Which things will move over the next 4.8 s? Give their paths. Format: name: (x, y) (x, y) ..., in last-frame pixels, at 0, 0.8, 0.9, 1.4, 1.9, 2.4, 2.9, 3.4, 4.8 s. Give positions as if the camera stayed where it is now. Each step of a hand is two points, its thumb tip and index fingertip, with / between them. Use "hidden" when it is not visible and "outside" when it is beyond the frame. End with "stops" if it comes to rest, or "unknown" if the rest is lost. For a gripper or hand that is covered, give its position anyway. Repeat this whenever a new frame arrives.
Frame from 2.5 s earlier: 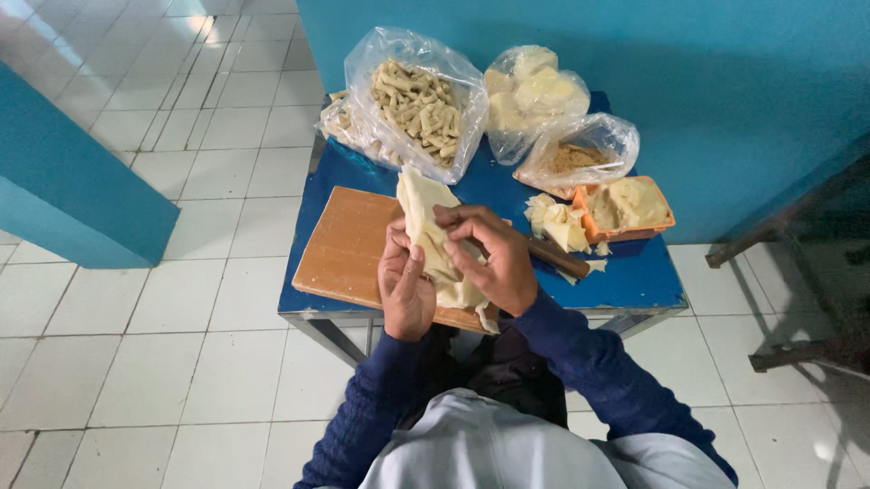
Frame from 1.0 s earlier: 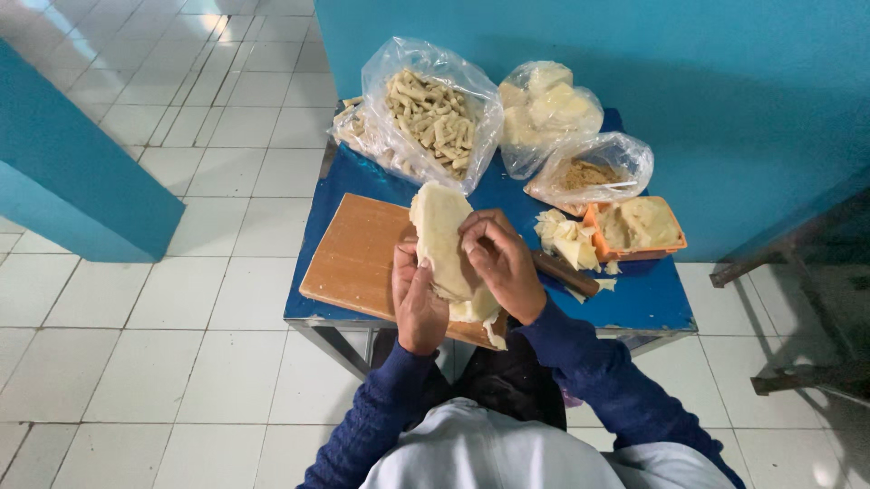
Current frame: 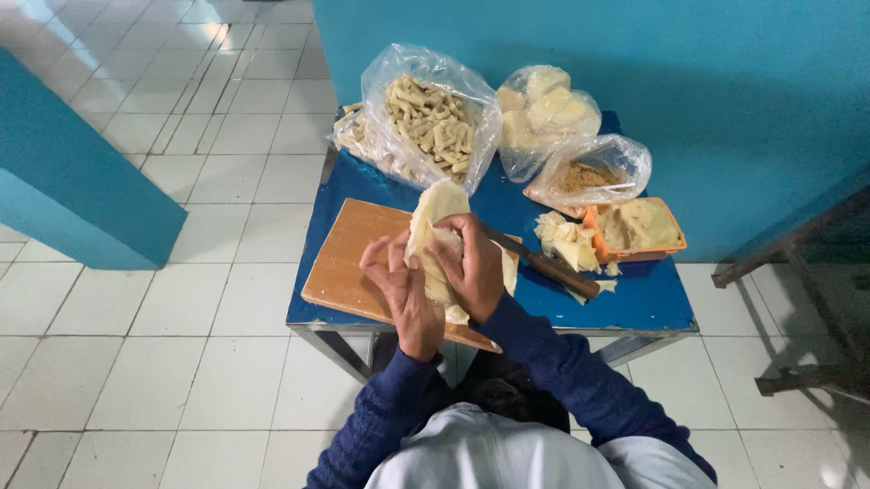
stack of round pale dough wrappers: (435, 238) (435, 238) (436, 240) (433, 238) (437, 244) (437, 253) (436, 255) (442, 263) (435, 264)
left hand: (414, 262)/(393, 244) (406, 240)/(402, 248) (412, 243)/(405, 251) (428, 257)/(416, 236) (445, 249)/(422, 242) (427, 250)/(417, 252) (421, 250)/(413, 253) (451, 258)/(433, 241) (406, 259)/(398, 244)
right hand: (436, 237)/(443, 227) (473, 227)/(465, 233) (471, 225)/(462, 231) (433, 249)/(447, 238) (449, 241)/(446, 233) (453, 241)/(450, 242) (439, 252)/(446, 234) (453, 246)/(458, 236) (472, 218)/(474, 225)

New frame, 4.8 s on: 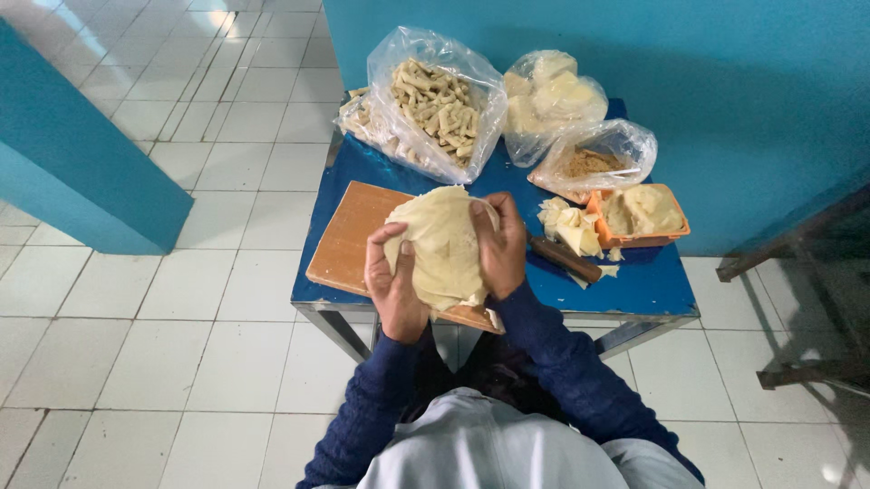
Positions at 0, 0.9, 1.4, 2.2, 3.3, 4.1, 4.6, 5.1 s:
stack of round pale dough wrappers: (438, 247) (439, 247) (437, 247) (375, 253) (318, 266) (331, 266) (374, 243) (411, 233)
thin round dough wrapper: hidden hidden hidden (506, 198) (467, 263) (460, 267) (467, 271) (467, 271)
left hand: (410, 241)/(402, 227) (444, 248)/(436, 228) (405, 235)/(407, 228) (326, 255)/(331, 227) (274, 279)/(288, 247) (286, 279)/(301, 248) (325, 262)/(352, 233) (409, 246)/(399, 212)
right hand: (476, 203)/(477, 210) (434, 242)/(437, 231) (464, 189)/(468, 197) (543, 156)/(532, 155) (482, 240)/(481, 222) (441, 260)/(436, 256) (435, 238)/(433, 228) (449, 216)/(449, 218)

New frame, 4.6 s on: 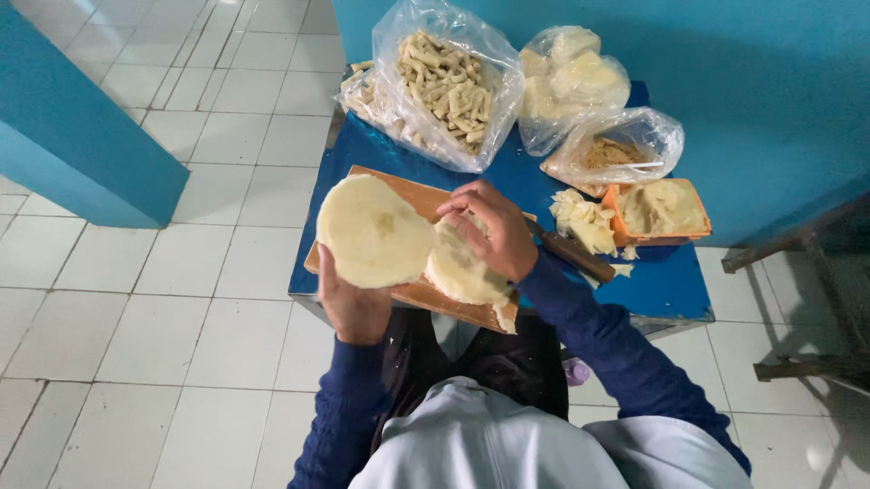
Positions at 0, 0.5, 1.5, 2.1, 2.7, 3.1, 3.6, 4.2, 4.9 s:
stack of round pale dough wrappers: (375, 231) (415, 223) (397, 243) (305, 250) (346, 241) (401, 214) (424, 210) (437, 211) (455, 216)
thin round dough wrapper: hidden (434, 210) (503, 211) (469, 257) (472, 256) (479, 277) stops
left hand: (323, 250)/(353, 220) (413, 237)/(403, 200) (344, 244)/(367, 215) (258, 268)/(271, 235) (302, 255)/(314, 224) (351, 226)/(387, 197) (423, 237)/(416, 190) (435, 243)/(430, 185) (450, 239)/(437, 185)
right hand: (440, 229)/(438, 218) (455, 205)/(455, 207) (517, 167)/(517, 173) (465, 226)/(470, 221) (493, 231)/(487, 215) (430, 261)/(429, 239) (452, 237)/(448, 238) (449, 241)/(449, 238) (458, 229)/(458, 237)

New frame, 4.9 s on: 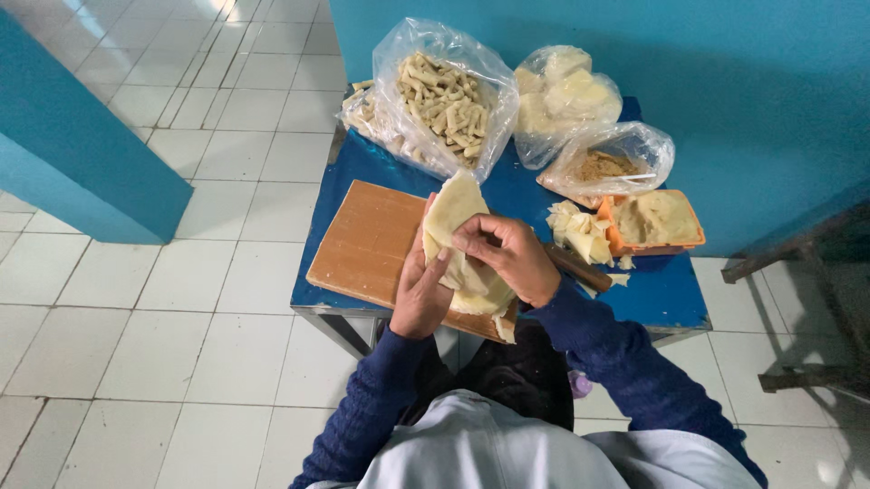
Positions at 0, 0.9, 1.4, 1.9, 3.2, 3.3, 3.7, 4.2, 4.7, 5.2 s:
stack of round pale dough wrappers: (454, 228) (447, 234) (356, 198) (383, 242) stops
thin round dough wrapper: hidden hidden (540, 192) (524, 214) (536, 313) (537, 318) (545, 306) (558, 308) (535, 330) (530, 284)
thin round dough wrapper: hidden hidden (540, 192) (524, 214) (536, 313) (537, 318) (540, 308) (535, 316) (527, 318) (516, 287)
left hand: (449, 250)/(437, 198) (426, 251)/(431, 197) (340, 240)/(362, 201) (487, 262)/(506, 251) (540, 305)/(533, 297) (541, 315)/(535, 304) (510, 311)/(512, 307) (521, 300)/(501, 273) (533, 317)/(531, 281) (517, 289)/(512, 267)
right hand: (457, 240)/(457, 249) (451, 215)/(464, 195) (540, 167)/(525, 159) (550, 191)/(527, 185) (563, 295)/(545, 283) (542, 302)/(543, 281) (579, 289)/(566, 291) (600, 290)/(590, 285) (577, 314)/(539, 303) (560, 281)/(543, 265)

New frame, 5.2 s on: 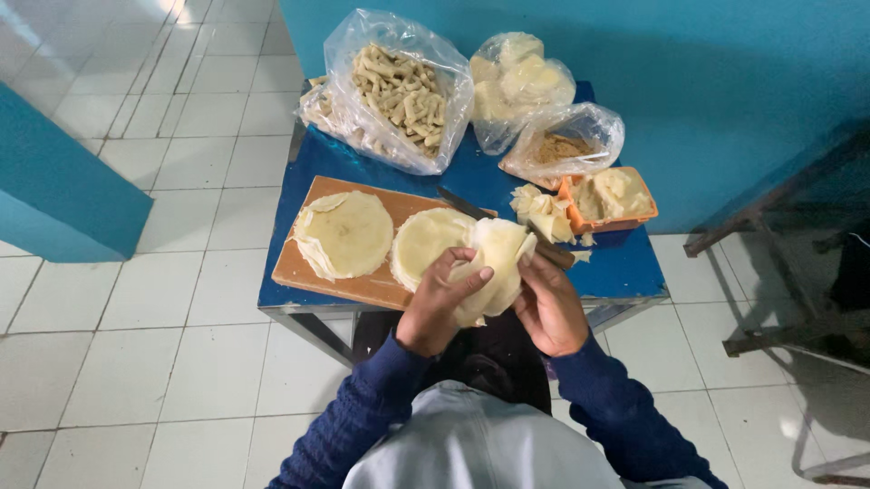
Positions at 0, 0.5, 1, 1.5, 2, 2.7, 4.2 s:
thin round dough wrapper: (500, 268) (468, 255) (519, 258) (443, 251) (444, 253) hidden hidden
thin round dough wrapper: (487, 272) (440, 250) (335, 225) (287, 243) (311, 236) (446, 246) (437, 257)
left hand: (487, 272)/(481, 252) (445, 223)/(447, 212) (317, 212)/(332, 202) (261, 235)/(269, 226) (296, 228)/(305, 217) (430, 234)/(436, 216) (310, 221)/(300, 219)
right hand: (529, 263)/(512, 248) (494, 247)/(473, 230) (546, 244)/(535, 234) (457, 284)/(433, 257) (453, 299)/(435, 271) (496, 207)/(474, 216) (339, 247)/(332, 233)

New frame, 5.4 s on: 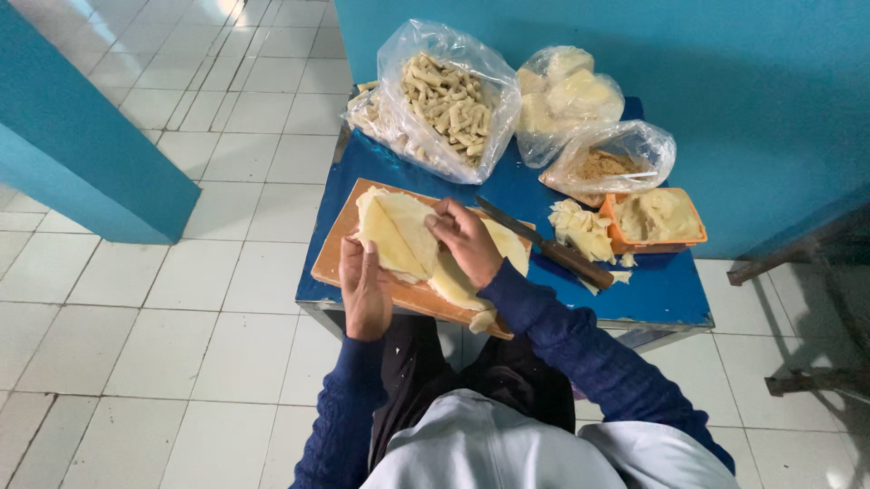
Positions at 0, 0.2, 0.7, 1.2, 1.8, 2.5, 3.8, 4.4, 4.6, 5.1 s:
thin round dough wrapper: (415, 228) (421, 221) (501, 164) (462, 246) (467, 248) (488, 232) (484, 260) (568, 234) (492, 203) (474, 261)
thin round dough wrapper: (415, 228) (421, 221) (501, 164) (459, 246) (462, 248) (482, 236) (476, 259) (332, 244) (340, 240) (349, 238)
left hand: (369, 244)/(370, 230) (340, 236)/(351, 227) (338, 228)/(322, 217) (427, 235)/(441, 234) (460, 248)/(460, 241) (477, 246)/(481, 226) (444, 226)/(447, 234) (287, 226)/(305, 221) (290, 227)/(312, 217) (326, 240)/(331, 220)
right hand: (422, 214)/(425, 222) (440, 194)/(440, 194) (523, 135)/(521, 136) (472, 268)/(469, 254) (493, 247)/(492, 252) (498, 229)/(504, 212) (511, 240)/(495, 228) (572, 198)/(559, 191) (491, 226)/(499, 214) (475, 308)/(468, 282)

